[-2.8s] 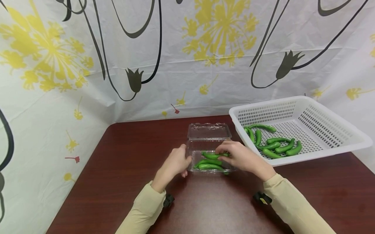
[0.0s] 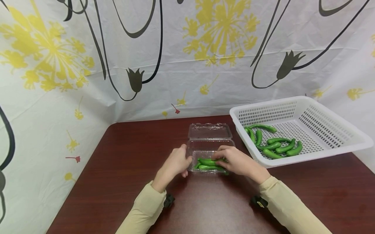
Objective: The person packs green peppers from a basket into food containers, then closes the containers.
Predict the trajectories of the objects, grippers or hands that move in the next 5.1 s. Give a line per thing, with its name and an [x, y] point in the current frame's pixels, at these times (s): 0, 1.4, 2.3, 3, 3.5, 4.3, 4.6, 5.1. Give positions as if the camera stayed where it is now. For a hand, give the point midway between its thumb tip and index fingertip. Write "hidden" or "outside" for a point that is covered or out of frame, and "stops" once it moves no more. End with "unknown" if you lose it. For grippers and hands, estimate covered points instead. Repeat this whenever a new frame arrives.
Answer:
right hand: [217, 162] [221, 156] [225, 151] [228, 142] [230, 141] [237, 136] [241, 134] [247, 134]

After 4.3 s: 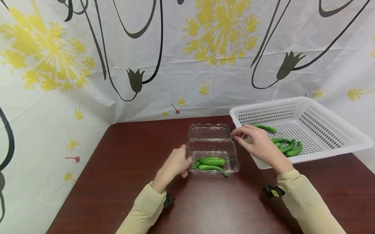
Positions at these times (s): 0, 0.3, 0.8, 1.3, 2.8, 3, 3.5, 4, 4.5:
right hand: [237, 137] [241, 135] [247, 134] [250, 136] [257, 139] [258, 139] [261, 141] [263, 144] [265, 146]

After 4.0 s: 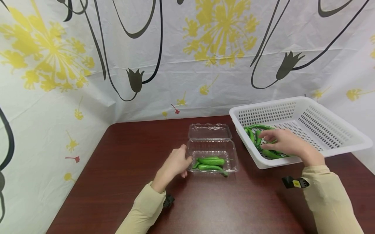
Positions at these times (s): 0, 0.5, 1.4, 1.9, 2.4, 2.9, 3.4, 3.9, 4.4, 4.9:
right hand: [262, 144] [264, 146] [266, 149] [267, 150] [271, 147] [273, 150] [277, 152] [280, 156] [283, 156] [283, 158]

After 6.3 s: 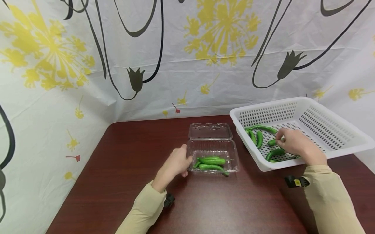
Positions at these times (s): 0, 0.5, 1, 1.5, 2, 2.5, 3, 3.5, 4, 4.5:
green pepper: [280, 150] [282, 143] [281, 143] [277, 141] [275, 138] [275, 133] [274, 130] [272, 129] [269, 125] [263, 123]
right hand: [280, 142] [280, 143] [280, 138] [281, 137] [282, 135] [282, 132] [282, 130] [280, 129] [276, 125] [271, 125]

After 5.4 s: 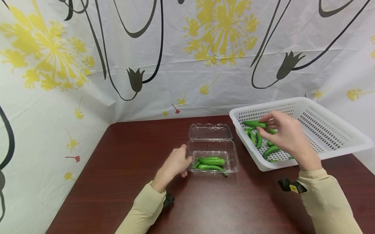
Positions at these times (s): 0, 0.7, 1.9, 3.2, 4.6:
green pepper: [255, 124] [248, 127] [236, 134] [224, 143] [217, 152]
right hand: [264, 127] [256, 130] [243, 137] [232, 146] [224, 153]

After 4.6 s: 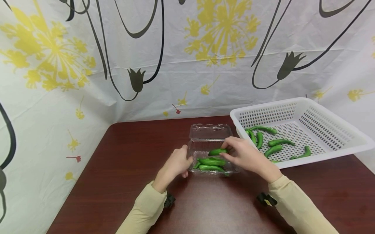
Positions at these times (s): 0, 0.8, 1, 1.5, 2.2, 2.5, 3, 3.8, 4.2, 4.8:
green pepper: [218, 152] [214, 156] [213, 157] [211, 157] stops

